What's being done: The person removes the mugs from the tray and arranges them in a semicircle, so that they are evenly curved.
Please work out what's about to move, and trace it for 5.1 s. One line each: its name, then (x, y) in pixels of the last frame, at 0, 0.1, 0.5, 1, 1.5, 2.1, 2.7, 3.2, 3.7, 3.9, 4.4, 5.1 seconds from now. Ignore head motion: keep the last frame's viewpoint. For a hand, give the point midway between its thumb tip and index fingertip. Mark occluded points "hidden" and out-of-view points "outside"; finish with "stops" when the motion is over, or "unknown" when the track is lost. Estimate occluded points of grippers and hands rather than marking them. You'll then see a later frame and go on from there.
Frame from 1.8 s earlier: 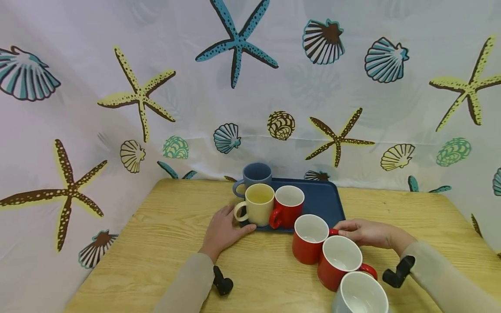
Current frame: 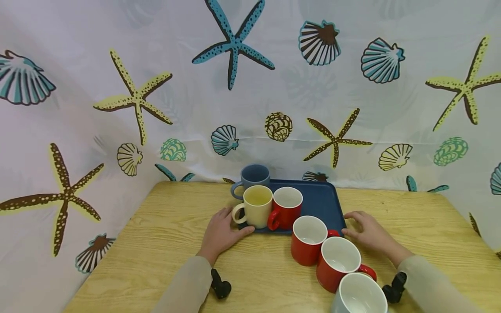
pale yellow mug: (258, 206) (258, 206) (258, 206) (258, 206) (258, 206) (258, 206) (257, 207) (257, 207) (254, 207) (253, 207) (251, 207) (248, 211)

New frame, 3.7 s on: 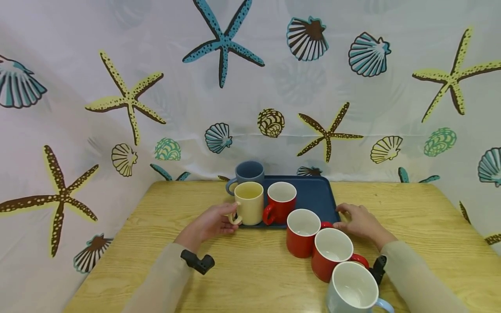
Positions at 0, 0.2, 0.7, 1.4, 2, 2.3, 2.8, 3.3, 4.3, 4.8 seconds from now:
pale yellow mug: (249, 203) (248, 203) (246, 203) (243, 207) (242, 216) (246, 225) (260, 234) (266, 236) stops
left hand: (227, 203) (226, 205) (220, 206) (216, 212) (216, 223) (218, 231) (226, 235) (230, 232) (236, 225) (240, 214)

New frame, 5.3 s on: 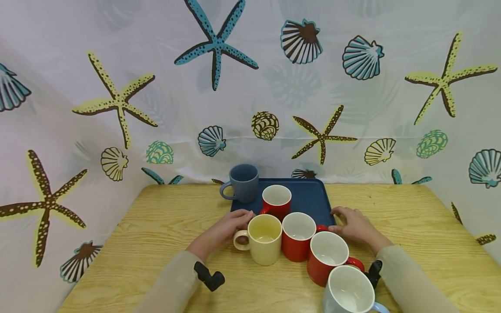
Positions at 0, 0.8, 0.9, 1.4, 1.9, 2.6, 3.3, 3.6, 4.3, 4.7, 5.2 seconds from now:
red mug with white interior: (276, 204) (276, 204) (276, 204) (273, 204) (265, 205) (258, 207) (246, 211) (242, 211) (226, 215) (214, 225) (205, 239)
left hand: (241, 210) (250, 207) (250, 207) (245, 204) (235, 207) (226, 206) (217, 209) (213, 211) (198, 218) (185, 229) (175, 244)

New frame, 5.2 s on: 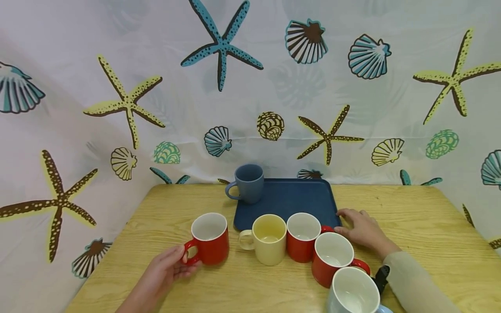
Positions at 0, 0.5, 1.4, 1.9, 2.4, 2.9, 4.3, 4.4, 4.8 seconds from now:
red mug with white interior: (211, 238) (218, 250) (236, 258) (240, 258) stops
left hand: (181, 242) (184, 253) (201, 258) (205, 256) (204, 254) (207, 255) (209, 216) (209, 212) (209, 201)

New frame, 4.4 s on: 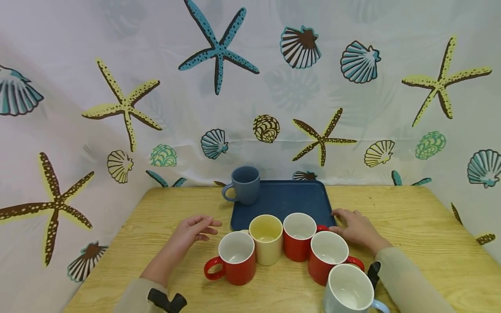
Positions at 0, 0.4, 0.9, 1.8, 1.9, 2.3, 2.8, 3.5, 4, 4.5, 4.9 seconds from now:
left hand: (207, 214) (206, 203) (210, 194) (211, 185) (212, 185) (215, 183) (220, 184) (226, 184) (223, 188) (219, 191) (214, 192)

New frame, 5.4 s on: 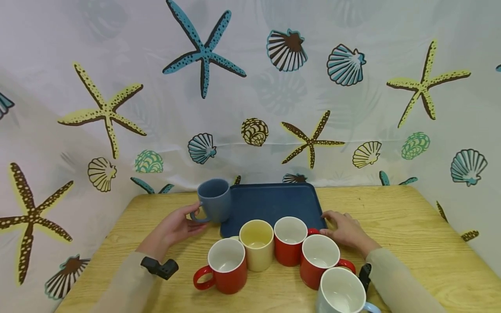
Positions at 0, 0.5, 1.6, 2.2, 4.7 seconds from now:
dark blue mug: (215, 201) (200, 211) (172, 234) (163, 259) hidden
left hand: (191, 202) (176, 213) (145, 241) (131, 266) unknown

